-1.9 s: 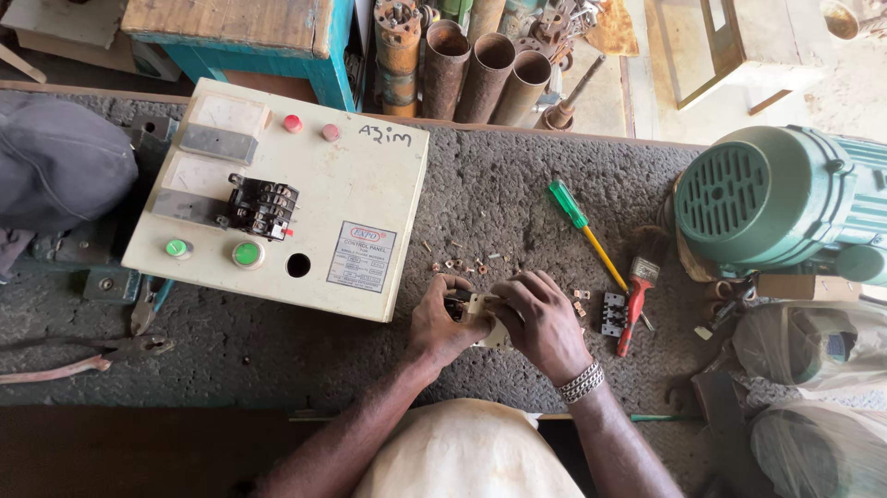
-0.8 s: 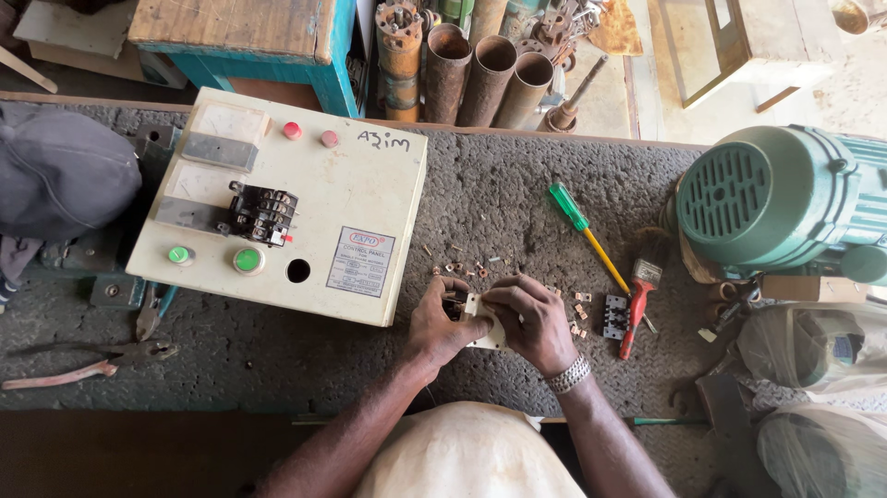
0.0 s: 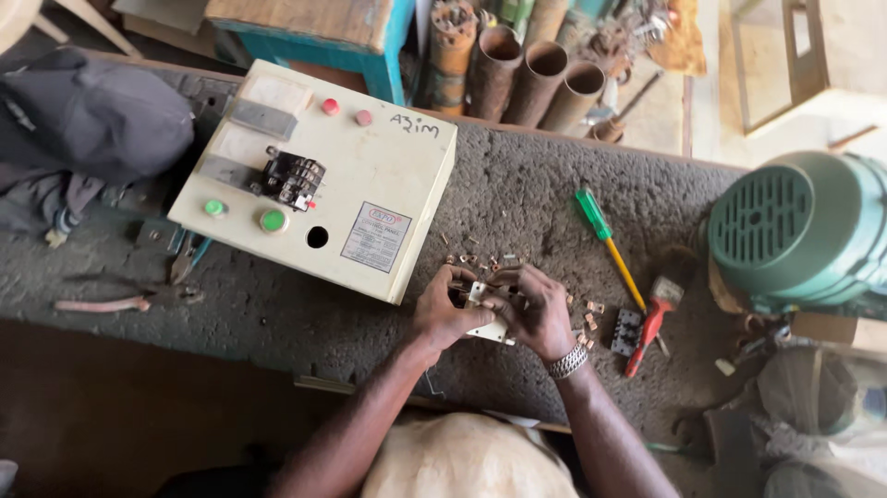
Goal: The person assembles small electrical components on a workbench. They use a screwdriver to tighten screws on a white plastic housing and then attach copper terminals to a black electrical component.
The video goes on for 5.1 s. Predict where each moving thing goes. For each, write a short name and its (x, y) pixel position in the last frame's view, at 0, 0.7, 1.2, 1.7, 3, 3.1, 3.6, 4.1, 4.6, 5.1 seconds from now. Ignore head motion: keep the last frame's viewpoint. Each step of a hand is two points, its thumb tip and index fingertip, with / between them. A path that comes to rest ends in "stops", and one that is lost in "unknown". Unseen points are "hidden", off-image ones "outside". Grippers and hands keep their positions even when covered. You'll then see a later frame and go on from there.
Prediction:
right hand: (488, 303)/(499, 285) (494, 300)/(498, 294) (488, 299)/(491, 291) (483, 303)/(491, 291) (524, 335)/(526, 326) (516, 343)/(516, 332) (491, 349)/(489, 340) (488, 347)/(498, 335) stops

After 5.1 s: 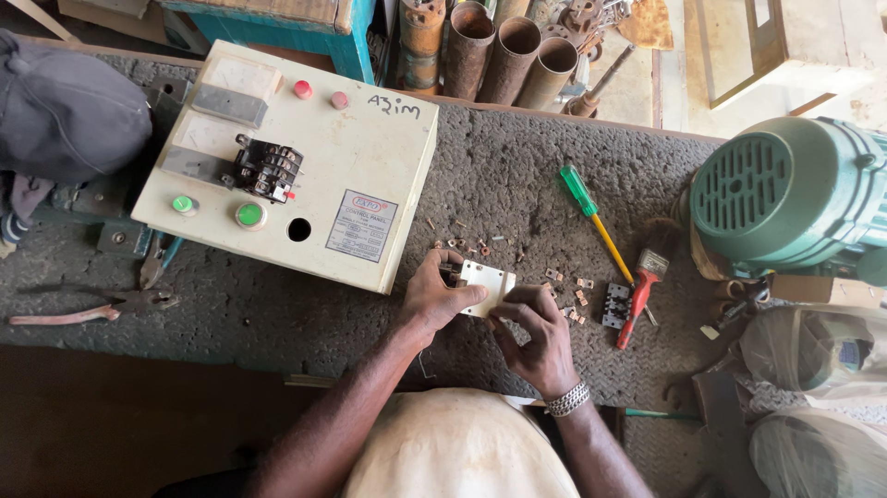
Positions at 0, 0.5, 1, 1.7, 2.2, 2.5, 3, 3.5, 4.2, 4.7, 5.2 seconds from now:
white plastic contactor housing: (481, 288) (479, 288) (478, 287) (480, 287) (481, 288) (482, 287) (481, 288) (481, 288) (428, 357) (407, 355) (430, 331)
left hand: (483, 292)/(461, 262) (479, 291)/(460, 262) (480, 289)/(459, 261) (481, 291)/(459, 262) (480, 293)/(457, 260) (480, 293)/(457, 262) (481, 295)/(459, 263) (481, 294)/(460, 262) (424, 361)/(415, 315) (403, 358)/(391, 317) (428, 332)/(420, 290)
right hand: (489, 323)/(496, 311) (484, 313)/(505, 308) (487, 317)/(498, 309) (490, 319)/(500, 309) (486, 320)/(503, 310) (485, 321)/(504, 312) (488, 314)/(505, 310) (491, 317)/(500, 310) (521, 261)/(520, 253) (566, 229)/(566, 219) (605, 243)/(606, 233)

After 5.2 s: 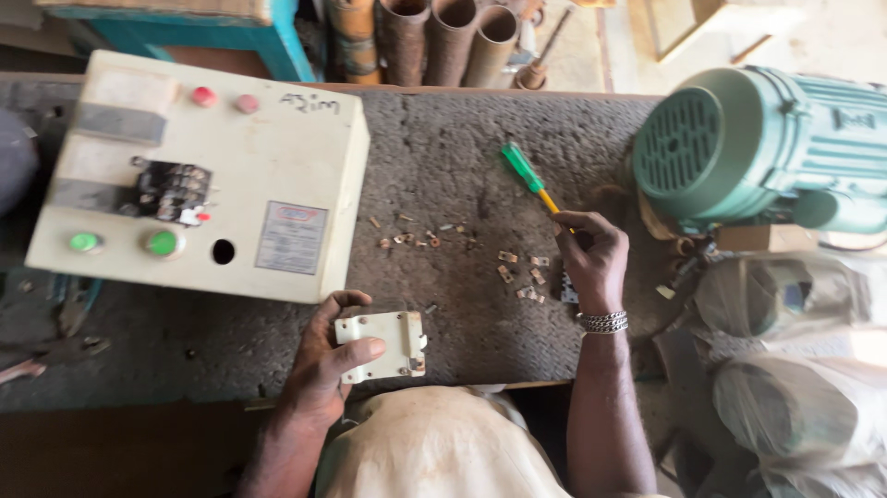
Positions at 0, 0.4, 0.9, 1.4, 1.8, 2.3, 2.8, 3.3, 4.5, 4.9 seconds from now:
white plastic contactor housing: (380, 344) (368, 317) (317, 280) (311, 275) (312, 271) (314, 273) (315, 278) (314, 279) (315, 271) (315, 271)
green-handled yellow screwdriver: (550, 205) (550, 205) (550, 205) (550, 205) (550, 205) (550, 205) (550, 205) (550, 205) (548, 181) (550, 186)
red-handled paintbrush: (613, 210) (602, 251) (618, 246) (621, 253) stops
black terminal block: (568, 285) (568, 285) (568, 285) (596, 306) (596, 285) (575, 288) (575, 288) (575, 288) (575, 288) (576, 268)
left hand: (375, 347)/(367, 301) (365, 326)/(357, 277) (314, 286)/(308, 240) (306, 279)/(298, 234) (309, 277)/(297, 235) (305, 280)/(297, 237) (308, 284)/(299, 245) (306, 284)/(298, 246) (307, 275)/(297, 231) (310, 275)/(299, 234)
right hand: (557, 228)/(557, 217) (572, 284)/(605, 246) (620, 282)/(629, 261) (570, 316)/(589, 301) (590, 271)/(600, 265) (402, 293)/(404, 243) (435, 270)/(430, 238) (422, 298)/(412, 269) (564, 192)/(564, 182) (575, 258)/(578, 246)

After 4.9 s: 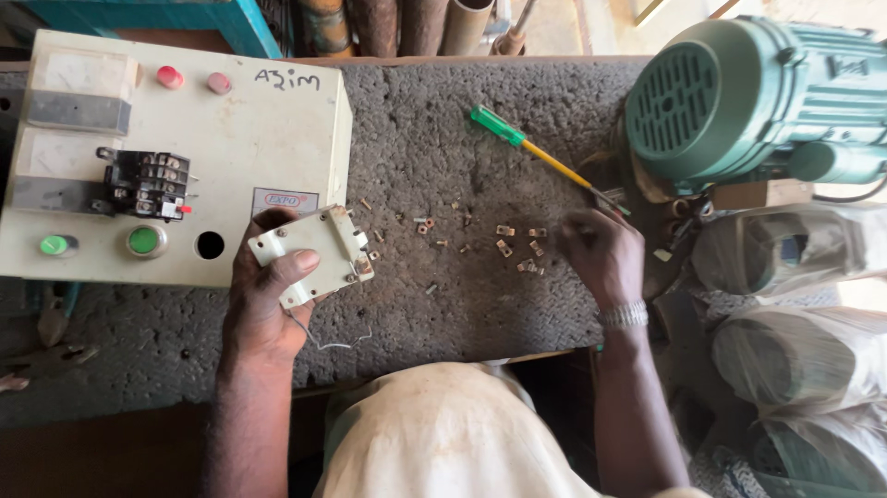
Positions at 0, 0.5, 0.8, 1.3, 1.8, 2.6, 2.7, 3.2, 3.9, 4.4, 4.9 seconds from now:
white plastic contactor housing: (312, 256) (309, 259) (311, 263) (312, 268) (306, 268) (319, 263) (321, 260) (407, 272) (429, 285) (433, 287) (439, 286)
green-handled yellow screwdriver: (543, 156) (543, 156) (543, 156) (543, 156) (527, 171) stops
red-handled paintbrush: (613, 198) (613, 198) (613, 198) (613, 198) (613, 198) (654, 240) (648, 245) stops
black terminal block: (577, 238) (602, 226) (590, 227) (536, 213) stops
left hand: (308, 260)/(292, 218) (306, 263)/(296, 217) (308, 264)/(295, 224) (322, 266)/(312, 224) (321, 260)/(302, 221) (317, 266)/(311, 225) (318, 271)/(311, 226) (403, 279)/(381, 241) (431, 286)/(400, 251) (438, 285)/(406, 255) (445, 287)/(414, 258)
right hand: (573, 228)/(576, 216) (597, 234)/(610, 215) (588, 231)/(596, 203) (592, 229)/(609, 191) (571, 236)/(574, 227) (630, 221)/(637, 212) (588, 197)/(588, 183) (552, 171)/(553, 167) (451, 328)/(451, 317) (443, 335)/(436, 326) (442, 335)/(443, 322)

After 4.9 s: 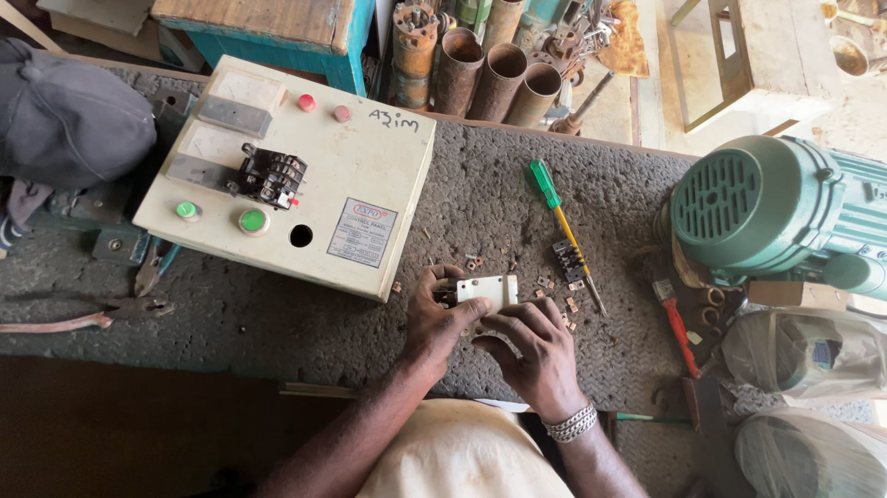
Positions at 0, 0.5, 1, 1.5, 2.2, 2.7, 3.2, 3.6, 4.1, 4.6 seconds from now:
right hand: (478, 340)/(482, 326) (481, 337)/(483, 323) (479, 338)/(489, 319) (477, 341)/(485, 321) (476, 337)/(487, 324) (478, 339)/(486, 322) (480, 336)/(487, 323) (481, 339)/(485, 323) (481, 336)/(484, 322) (492, 333)/(503, 315)

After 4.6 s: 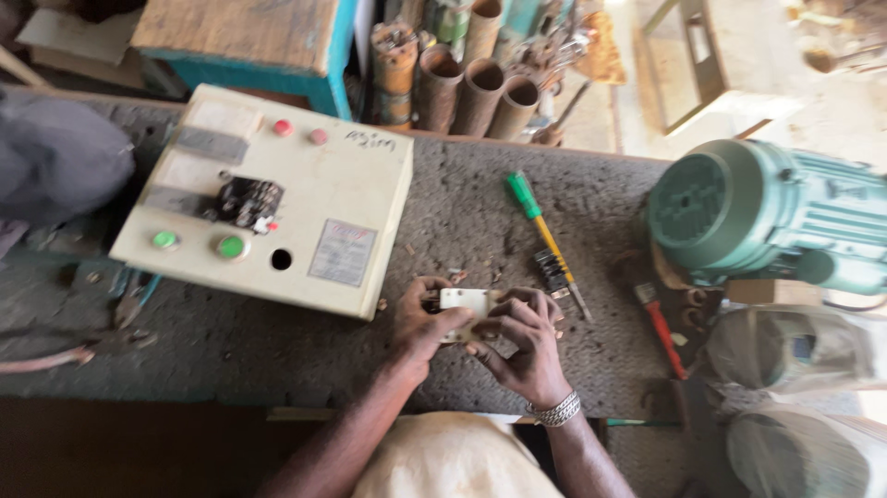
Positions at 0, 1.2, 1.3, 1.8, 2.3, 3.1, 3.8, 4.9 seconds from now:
green-handled yellow screwdriver: (546, 235) (531, 286) (541, 282) (522, 275) (516, 274) (517, 272) (495, 271) (504, 264)
right hand: (474, 346)/(483, 328) (547, 277)/(673, 258) (552, 280)/(689, 266) (541, 271)/(632, 247) (537, 269)/(628, 241) (540, 263)/(629, 235) (514, 274)/(600, 234) (536, 260)/(606, 218)

